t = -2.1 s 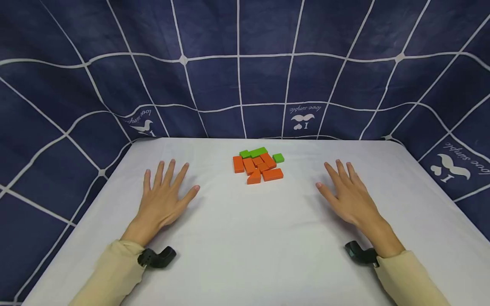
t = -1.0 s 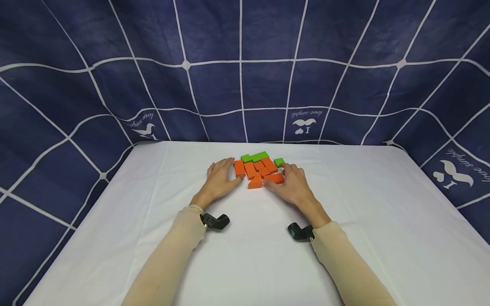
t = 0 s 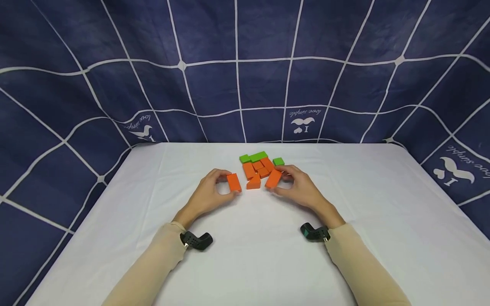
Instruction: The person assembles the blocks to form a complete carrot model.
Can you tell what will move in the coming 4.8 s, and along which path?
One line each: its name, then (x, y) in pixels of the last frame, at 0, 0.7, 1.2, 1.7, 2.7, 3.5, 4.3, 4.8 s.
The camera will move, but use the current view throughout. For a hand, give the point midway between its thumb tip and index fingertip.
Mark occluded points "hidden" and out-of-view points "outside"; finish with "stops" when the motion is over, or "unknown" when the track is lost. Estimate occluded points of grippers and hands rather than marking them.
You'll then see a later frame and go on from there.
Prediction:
orange rectangular block: (234, 183) (244, 202) stops
orange rectangular block: (273, 179) (256, 200) stops
left hand: (231, 185) (242, 205) stops
right hand: (272, 180) (253, 202) (252, 204) (252, 204) (269, 168) (268, 174) (268, 168) (265, 172)

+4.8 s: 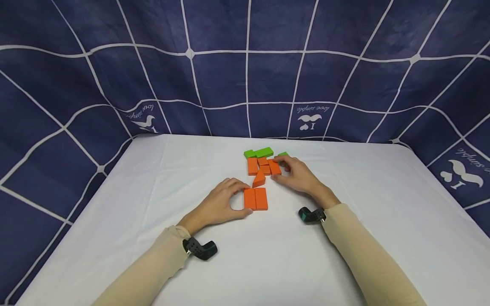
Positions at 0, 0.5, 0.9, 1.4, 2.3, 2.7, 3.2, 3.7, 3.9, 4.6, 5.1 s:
orange rectangular block: (275, 167) (278, 171) (277, 183) (273, 198) stops
right hand: (271, 169) (273, 171) (271, 185) (267, 202) (266, 201) (265, 200) (265, 200) (271, 177) (269, 173) (268, 173) (273, 174)

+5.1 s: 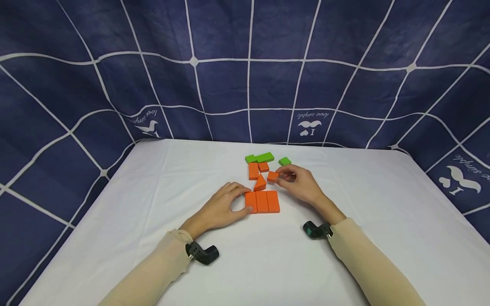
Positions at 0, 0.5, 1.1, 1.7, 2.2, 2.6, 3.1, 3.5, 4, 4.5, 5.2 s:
small orange square block: (273, 177) (273, 184) (262, 207) (260, 217) stops
right hand: (274, 178) (275, 187) (264, 212) (261, 220) (260, 221) (260, 221) (262, 213) (264, 184) (265, 168) (264, 169) (269, 174)

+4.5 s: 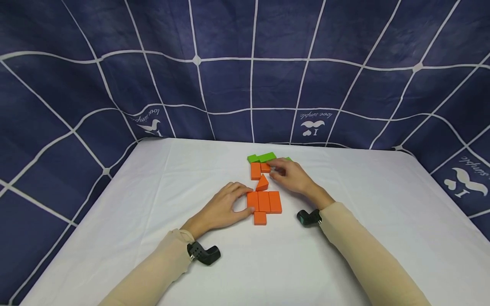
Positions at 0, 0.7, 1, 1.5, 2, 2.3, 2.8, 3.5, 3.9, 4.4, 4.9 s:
small orange square block: (266, 167) (270, 173) (274, 175) (279, 180) (279, 193) (277, 204) (274, 217) stops
right hand: (267, 169) (271, 174) (274, 177) (280, 182) (280, 195) (279, 206) (274, 220) (272, 223) (272, 223) (269, 209) (265, 181)

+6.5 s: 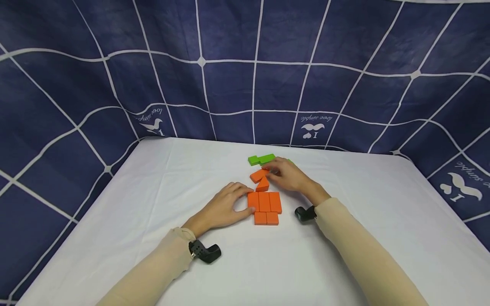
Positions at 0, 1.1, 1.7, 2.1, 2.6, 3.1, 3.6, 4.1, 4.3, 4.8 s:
orange rectangular block: (259, 174) (275, 179) (280, 177) (280, 180) (276, 194) (273, 208) (270, 222) (268, 229) stops
right hand: (262, 173) (280, 182) (286, 181) (286, 185) (282, 198) (280, 212) (276, 227) (274, 233) stops

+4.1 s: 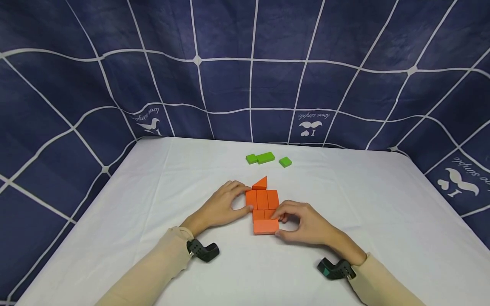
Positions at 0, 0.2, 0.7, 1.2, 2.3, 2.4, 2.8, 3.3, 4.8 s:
orange triangular block: (261, 184) (261, 184) (261, 184) (261, 184) (261, 184) (261, 184) (261, 184) (261, 184) (271, 184)
right hand: (272, 231) (272, 232) (272, 233) (272, 233) (275, 204) (274, 200) (270, 185) (265, 182) (277, 187)

